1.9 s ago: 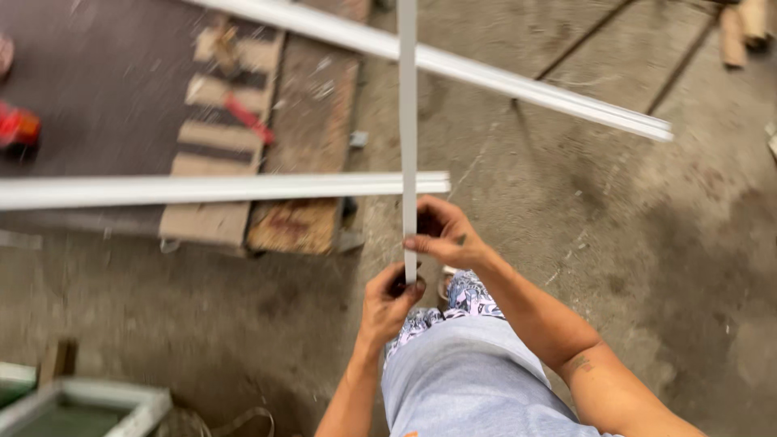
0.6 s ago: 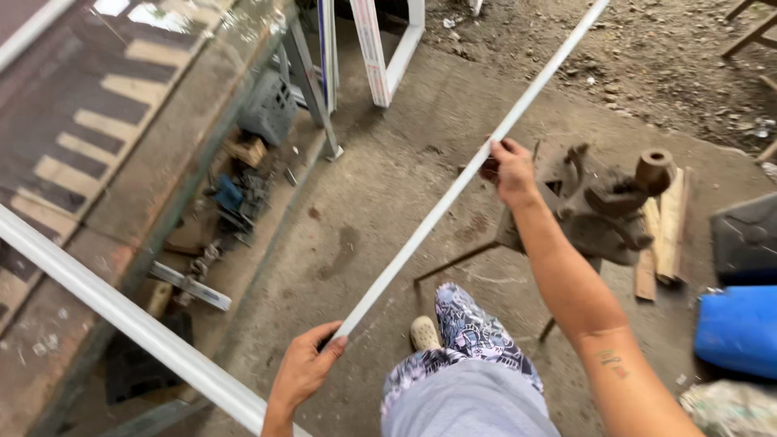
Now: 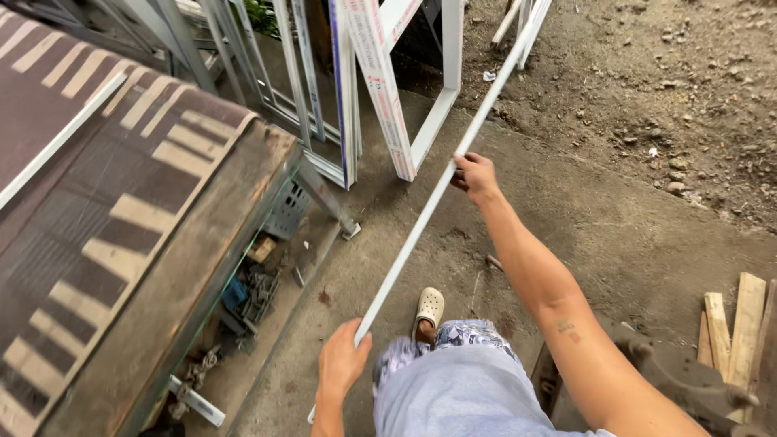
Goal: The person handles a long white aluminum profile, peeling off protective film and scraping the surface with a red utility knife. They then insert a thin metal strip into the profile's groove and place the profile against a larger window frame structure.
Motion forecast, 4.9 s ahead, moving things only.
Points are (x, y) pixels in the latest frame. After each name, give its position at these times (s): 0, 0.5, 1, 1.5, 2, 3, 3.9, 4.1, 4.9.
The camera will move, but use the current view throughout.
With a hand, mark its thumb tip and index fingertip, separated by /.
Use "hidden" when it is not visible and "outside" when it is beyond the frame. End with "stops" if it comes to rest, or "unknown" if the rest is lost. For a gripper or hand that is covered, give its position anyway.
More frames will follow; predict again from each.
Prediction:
thin white aluminum strip: (431, 206) (406, 133) (408, 122) (421, 112) (421, 121) (462, 120) (518, 116) (527, 104) (535, 195)
left hand: (367, 335)/(358, 320) (385, 190)/(376, 182) (383, 170)/(376, 159) (385, 170)/(380, 160) (390, 168)/(385, 157) (430, 186)/(423, 176) (439, 252)/(437, 253) (427, 253)/(423, 254) (531, 243)/(512, 247)
right hand: (456, 156)/(454, 156) (423, 89)/(424, 87) (437, 89)/(437, 85) (448, 92)/(447, 85) (455, 95)/(455, 88) (460, 142)/(455, 133) (508, 133)/(508, 130) (510, 134)/(509, 130) (546, 188)/(537, 186)

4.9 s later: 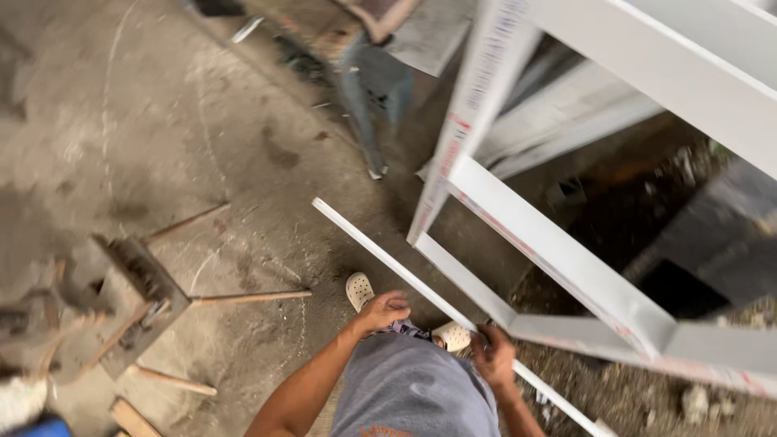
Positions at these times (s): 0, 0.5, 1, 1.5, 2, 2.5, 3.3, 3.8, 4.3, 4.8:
thin white aluminum strip: (467, 323) (286, 279) (155, 367) outside outside outside outside outside outside outside
left hand: (411, 310)/(410, 292) (348, 303)/(343, 287) (211, 374)/(206, 356) outside outside outside outside outside outside outside
right hand: (474, 335)/(479, 326) (383, 303)/(382, 295) (331, 331)/(328, 318) (227, 313)/(215, 303) outside outside outside outside outside outside

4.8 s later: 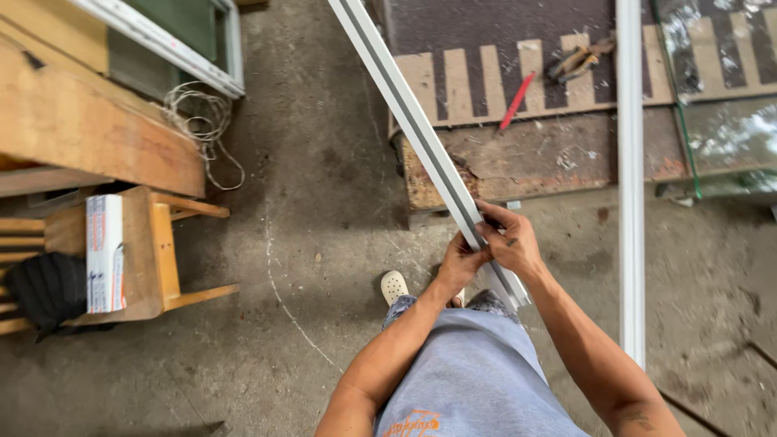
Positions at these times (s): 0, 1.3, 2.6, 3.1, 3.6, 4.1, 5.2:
thin white aluminum strip: (431, 140) (449, 156) (452, 176) (442, 216) (448, 219) (454, 227) (430, 203)
long white grooved aluminum profile: (410, 134) (426, 175) (430, 197) (421, 233) (429, 242) (429, 252) (420, 238)
left hand: (491, 249)/(489, 228) (422, 228)/(420, 224) (416, 254)/(434, 223) (411, 271)/(422, 229) (418, 281)/(438, 248) (419, 283)/(427, 238) (415, 269)/(425, 211)
right hand: (480, 226)/(480, 199) (420, 195)/(460, 128) (423, 210)/(452, 153) (419, 250)/(437, 180) (419, 246)/(433, 194) (419, 247)/(441, 214) (417, 251)/(443, 187)

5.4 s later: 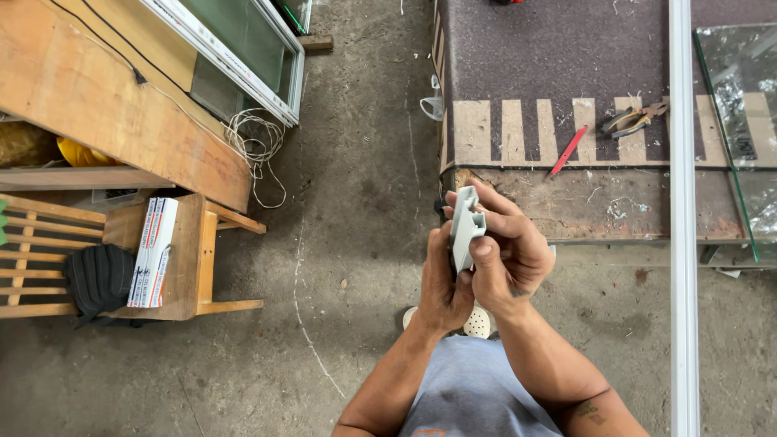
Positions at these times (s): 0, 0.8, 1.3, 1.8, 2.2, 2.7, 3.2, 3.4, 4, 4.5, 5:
thin white aluminum strip: (474, 228) (493, 204) (492, 214) (499, 226) (539, 200) (541, 218) (545, 216) (539, 217) (540, 226) (544, 218) (549, 230)
long white grooved aluminum profile: (461, 237) (479, 232) (477, 230) (483, 240) (509, 223) (514, 235) (513, 239) (505, 246) (503, 253) (503, 247) (513, 242)
left hand: (469, 272)/(458, 219) (480, 262)/(488, 211) (475, 265)/(485, 211) (497, 256)/(493, 219) (496, 256)/(513, 231) (504, 259)/(521, 242) (492, 263)/(521, 242) (489, 268)/(515, 234) (489, 271)/(514, 240) (486, 264)/(509, 251) (509, 266)/(502, 233)
right hand: (480, 241)/(477, 211) (495, 220)/(505, 156) (483, 225)/(494, 194) (499, 220)/(506, 193) (528, 217)/(527, 166) (542, 219)/(546, 186) (524, 232)/(535, 197) (517, 231)/(535, 200) (515, 226)/(532, 212) (515, 234)/(528, 205) (553, 241)/(557, 219)

